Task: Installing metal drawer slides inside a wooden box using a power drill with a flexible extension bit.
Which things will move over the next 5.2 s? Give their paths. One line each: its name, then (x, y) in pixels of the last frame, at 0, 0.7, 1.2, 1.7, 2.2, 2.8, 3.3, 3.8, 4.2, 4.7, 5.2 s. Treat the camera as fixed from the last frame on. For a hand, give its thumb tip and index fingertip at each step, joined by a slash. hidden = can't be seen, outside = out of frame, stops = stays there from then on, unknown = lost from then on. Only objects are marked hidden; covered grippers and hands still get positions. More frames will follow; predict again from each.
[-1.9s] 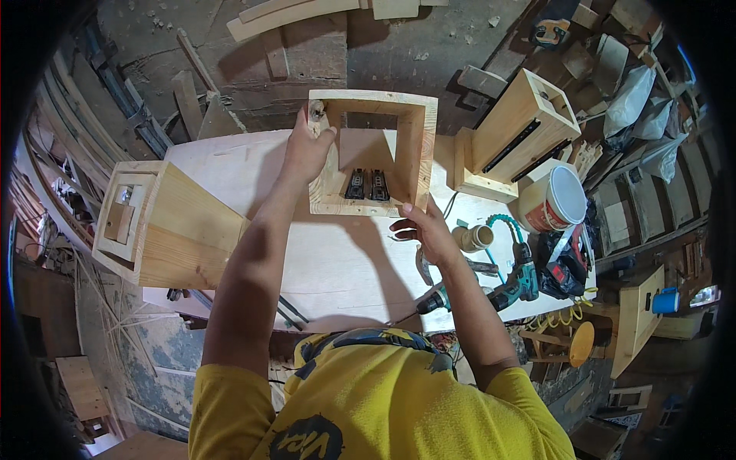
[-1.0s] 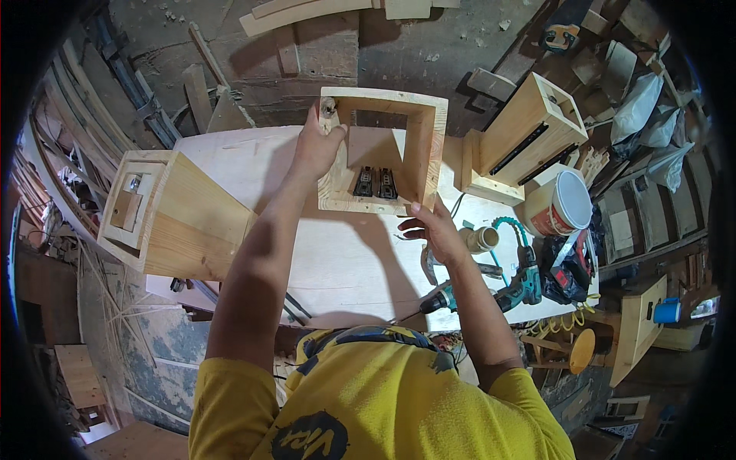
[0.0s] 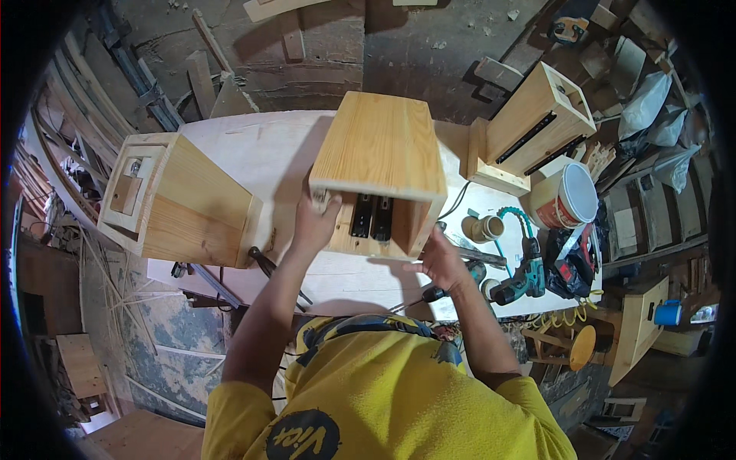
open wooden box with black drawer slides inside: (378, 172) (376, 200) (373, 197) (365, 194) (365, 201) (363, 198) (354, 202) (349, 183) (354, 169) (366, 178) (365, 178)
left hand: (338, 201)/(319, 172) (337, 251)/(327, 227) (334, 264)/(322, 244) (346, 269)/(357, 268) (337, 267)/(344, 260) (307, 276)/(333, 268) (310, 283)/(337, 282) (296, 268)/(284, 252) (333, 238)/(307, 195) (333, 240)/(304, 197) (332, 244)/(303, 201)
right hand: (434, 227)/(414, 221) (417, 257)/(403, 259) (437, 230)/(430, 228) (441, 140)/(431, 139) (412, 124)/(414, 134) (415, 228)/(429, 209) (398, 237)/(414, 219) (396, 244)/(411, 228) (437, 173)/(441, 156) (415, 158)/(420, 148) (410, 152)/(427, 146)

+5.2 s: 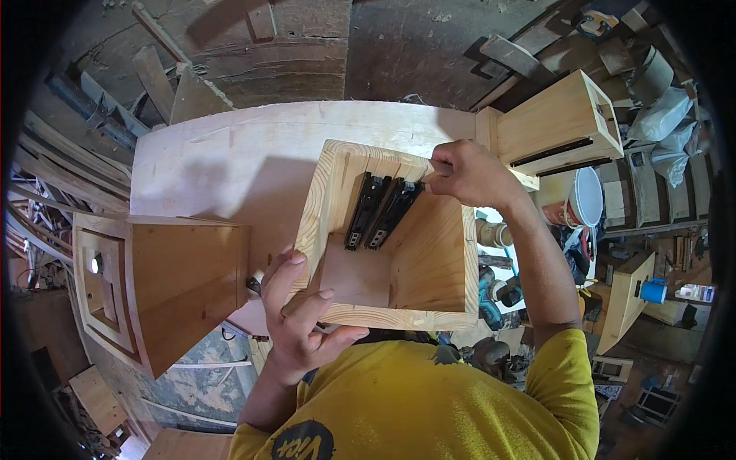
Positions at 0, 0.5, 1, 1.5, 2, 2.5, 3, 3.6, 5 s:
open wooden box with black drawer slides inside: (391, 236) (389, 236) (380, 237) (381, 240) (381, 241) (382, 244) (383, 250) stops
left hand: (369, 333)/(327, 293) (366, 339)/(325, 292) (348, 179)/(344, 128) (373, 181)/(358, 154) (375, 179)/(363, 151) (392, 181)/(386, 150) (388, 178)/(384, 155) (385, 181)/(379, 156) (390, 184)/(382, 150)
right hand: (434, 184)/(453, 175) (434, 186)/(453, 177) (431, 183)/(451, 175) (430, 182)/(454, 177) (430, 184)/(453, 177) (432, 183)/(453, 178) (435, 185)/(448, 176) (484, 193)/(476, 188) (453, 185)/(455, 160)

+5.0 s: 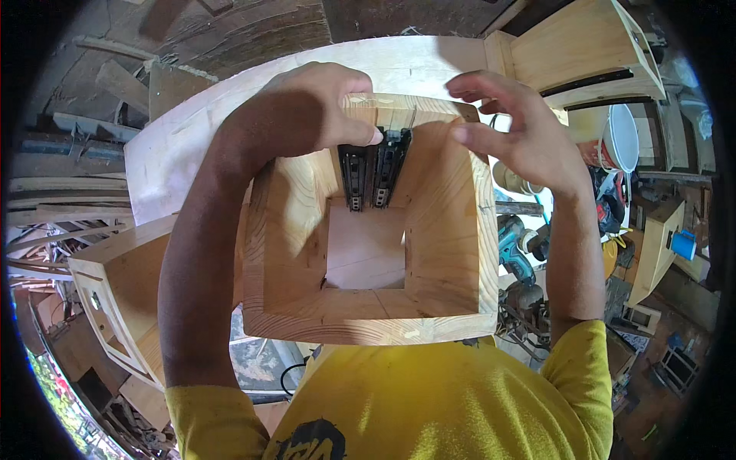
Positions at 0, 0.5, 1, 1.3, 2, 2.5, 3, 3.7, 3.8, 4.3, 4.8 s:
left hand: (374, 139)/(360, 97) (370, 129)/(360, 98) (370, 131)/(371, 93) (359, 139)/(374, 106) (344, 146)/(352, 107) (342, 142)/(348, 104) (346, 143)/(355, 107) (344, 149)/(331, 118) (345, 148)/(333, 117) (335, 145)/(336, 112) (335, 149)/(342, 111)
right hand: (458, 130)/(459, 96) (416, 140)/(423, 100) (421, 135)/(434, 106) (423, 138)/(435, 112) (425, 140)/(440, 111) (422, 141)/(430, 114) (423, 141)/(442, 113) (420, 138)/(429, 111) (420, 138)/(429, 113) (417, 140)/(428, 120) (418, 143)/(430, 119)

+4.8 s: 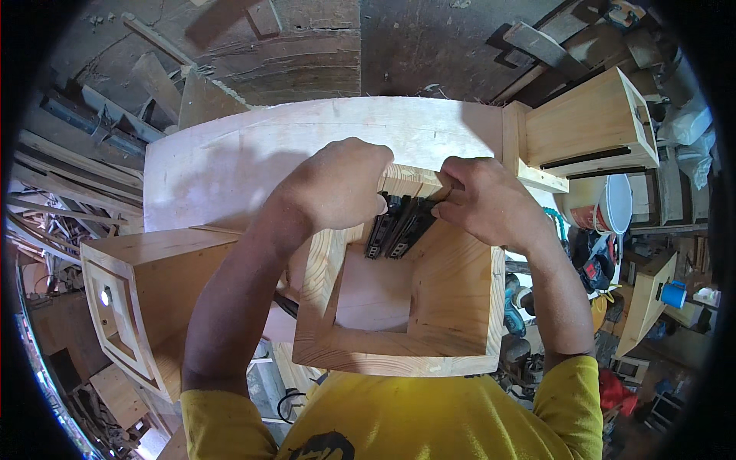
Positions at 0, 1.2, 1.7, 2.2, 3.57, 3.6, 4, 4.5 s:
left hand: (373, 204)/(382, 169) (399, 200)/(371, 164) (396, 203)/(373, 159) (400, 200)/(368, 161) (409, 201)/(374, 155) (408, 201)/(373, 156) (405, 202)/(372, 157) (399, 202)/(371, 161)
right hand: (445, 209)/(456, 189) (443, 205)/(456, 184) (492, 212)/(489, 207) (466, 262)/(466, 262) (469, 260)/(467, 255) (468, 261)/(467, 255) (473, 258)/(469, 260) (473, 255)/(471, 258)

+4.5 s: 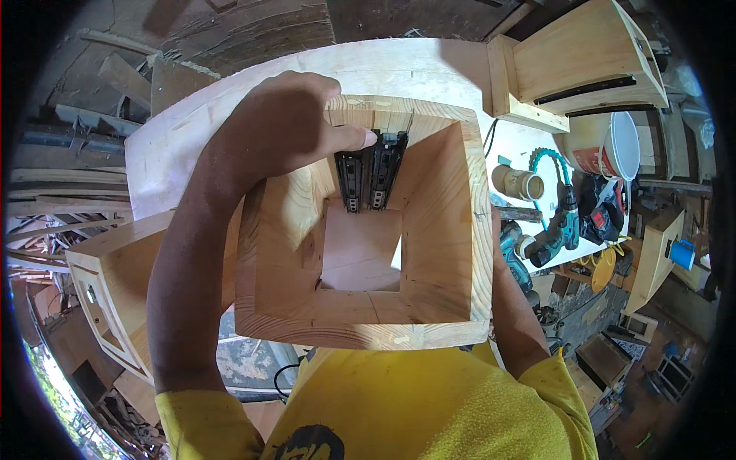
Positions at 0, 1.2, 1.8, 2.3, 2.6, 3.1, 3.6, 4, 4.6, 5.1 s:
open wooden box with black drawer slides inside: (366, 225) (370, 234) (379, 235) (387, 234) (384, 234) (376, 235) (365, 230) (367, 228) (375, 223) (366, 185)
left hand: (363, 144)/(329, 105) (366, 142)/(323, 119) (364, 140)/(325, 114) (368, 140)/(330, 108) (366, 139)/(327, 111) (362, 140)/(323, 116) (360, 141)/(321, 120) (365, 142)/(325, 116) (369, 132)/(333, 106) (230, 300)/(247, 301)
right hand: (470, 202)/(467, 206) (468, 204)/(466, 207) (468, 206)/(465, 208) (470, 209)/(468, 209) (470, 207)/(467, 207) (470, 204)/(466, 205) (502, 128)/(499, 102) (420, 145)/(428, 117) (424, 136)/(433, 117) (414, 118)/(437, 97)

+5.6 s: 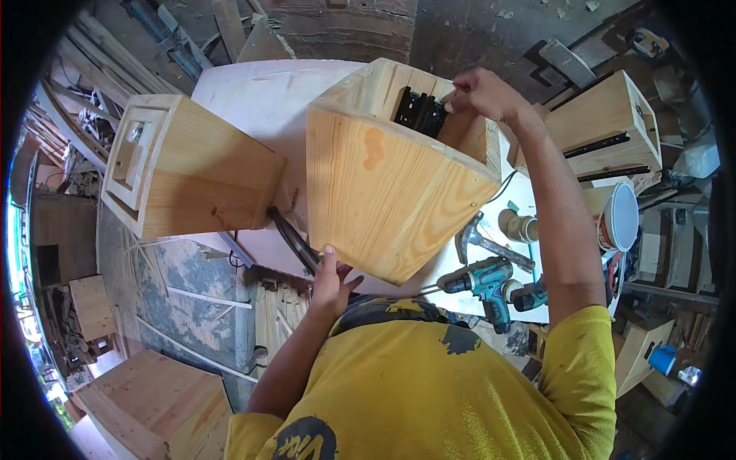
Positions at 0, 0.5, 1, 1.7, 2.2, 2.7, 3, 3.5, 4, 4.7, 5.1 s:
open wooden box with black drawer slides inside: (399, 170) (390, 175) (353, 186) (350, 175) (347, 180) (368, 214) (389, 219) stops
left hand: (327, 246)/(341, 249) (285, 175)/(306, 169) (341, 71)/(332, 94) (374, 76)/(351, 90) (370, 71)/(346, 79) (304, 113)/(295, 86) (293, 300)/(292, 298) (365, 329)/(362, 313) (386, 268)/(378, 247) (389, 254)/(374, 238) (386, 256)/(371, 238)
right hand: (450, 103)/(462, 100) (481, 178)/(486, 180) (401, 240)/(399, 248) (368, 242)/(365, 264) (365, 242)/(365, 266) (370, 267)/(377, 287) (387, 291)/(390, 297) (487, 281)/(488, 282) (496, 278)/(500, 280) stops

